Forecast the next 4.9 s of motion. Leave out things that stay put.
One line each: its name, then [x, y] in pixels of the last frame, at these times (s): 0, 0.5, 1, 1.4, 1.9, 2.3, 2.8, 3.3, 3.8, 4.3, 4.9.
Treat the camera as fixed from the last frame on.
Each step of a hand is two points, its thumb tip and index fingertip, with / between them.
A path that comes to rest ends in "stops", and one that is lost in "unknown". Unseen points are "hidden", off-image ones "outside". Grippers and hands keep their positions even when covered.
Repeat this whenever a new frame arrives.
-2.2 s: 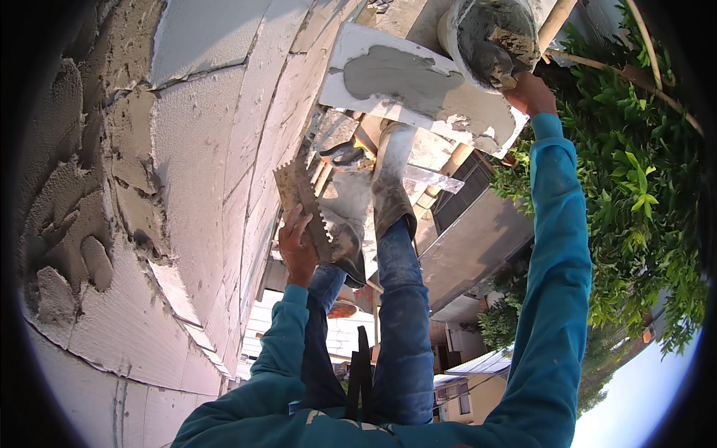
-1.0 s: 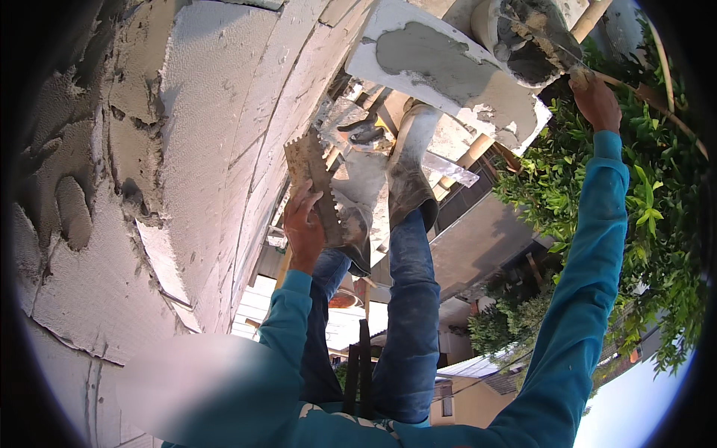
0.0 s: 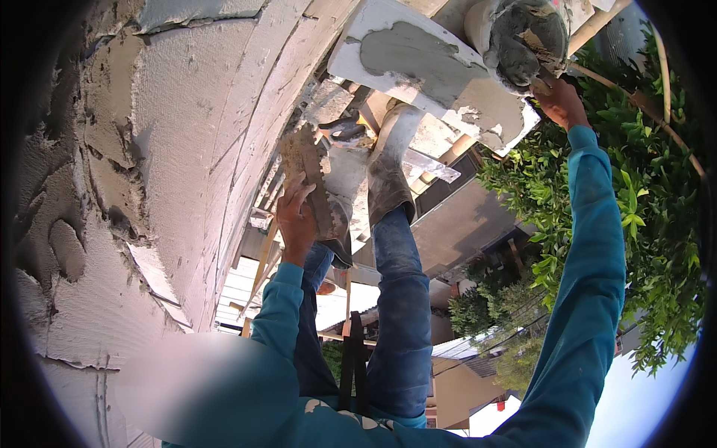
notched steel trowel: [307, 181] [303, 181] [298, 181] [298, 189] [295, 193] [293, 194] [287, 192] [286, 189] [286, 189] [285, 187] [294, 183]
pointed trowel with wooden handle: [527, 65] [547, 106] [508, 157] [448, 126] [399, 80] [360, 74] [359, 117] [407, 124] [425, 122] [350, 113] [451, 116]
left hand: [300, 208]/[312, 187] [295, 205]/[309, 188] [289, 208]/[305, 190] [290, 214]/[303, 197] [289, 220]/[301, 200] [288, 218]/[298, 199] [280, 213]/[292, 195] [279, 214]/[290, 195] [277, 211]/[290, 192] [275, 209]/[289, 191] [280, 203]/[296, 187]
right hand: [534, 88]/[538, 78] [544, 143]/[542, 143] [485, 184]/[496, 187] [445, 150]/[421, 156] [400, 96]/[375, 114] [353, 97]/[356, 109] [348, 144]/[358, 150] [369, 144]/[382, 147] [408, 135]/[388, 139] [340, 147]/[341, 150] [430, 147]/[445, 152]

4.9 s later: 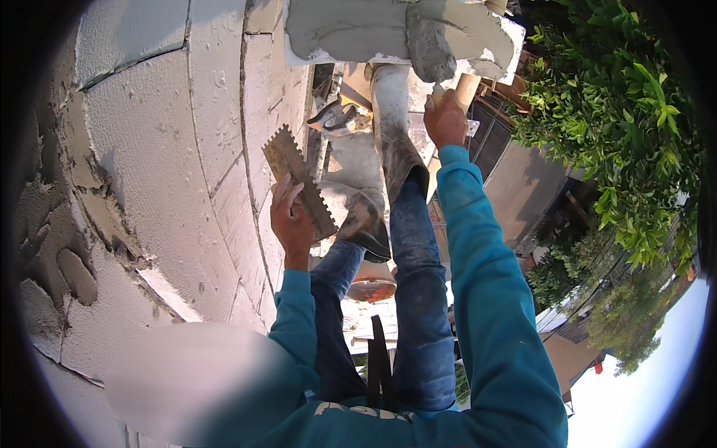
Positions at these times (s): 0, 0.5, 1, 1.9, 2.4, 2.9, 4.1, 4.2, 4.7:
notched steel trowel: [299, 183] [291, 178] [292, 173] [294, 175] [295, 176] [300, 173] [414, 145] [444, 153] [497, 154]
pointed trowel with wooden handle: [432, 60] [504, 60] [491, 86] [468, 101] [491, 109] [442, 100] outside stops
left hand: [291, 208]/[301, 185] [280, 204]/[291, 181] [281, 196]/[293, 175] unknown
right hand: [427, 101]/[446, 100] [493, 84]/[499, 94] [487, 104]/[486, 119] [468, 124]/[463, 137] [482, 129]/[475, 141] [433, 133]/[437, 134] [423, 146]/[398, 142] [433, 141]/[405, 135] [495, 147]/[481, 140]

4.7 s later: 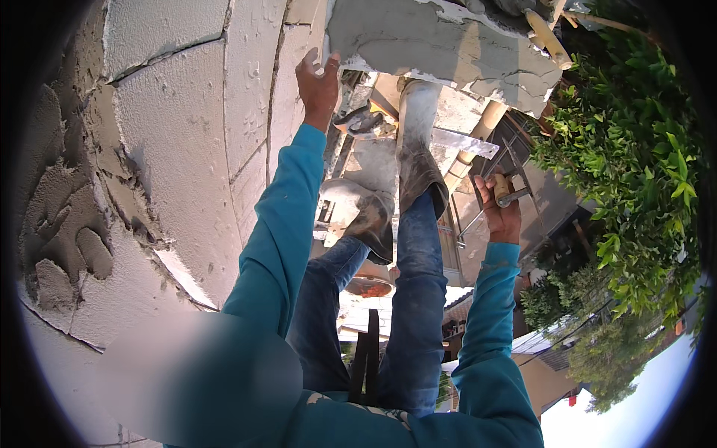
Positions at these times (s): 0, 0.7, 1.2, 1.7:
notched steel trowel: [510, 185] [497, 216] [539, 143] [561, 93]
left hand: [343, 58]/[328, 54] [351, 77]/[352, 75] [344, 80]/[343, 78] [330, 83]/[334, 76]
right hand: [510, 178]/[497, 169] [516, 214]/[511, 214] [546, 146]/[542, 153] [566, 96]/[568, 101]

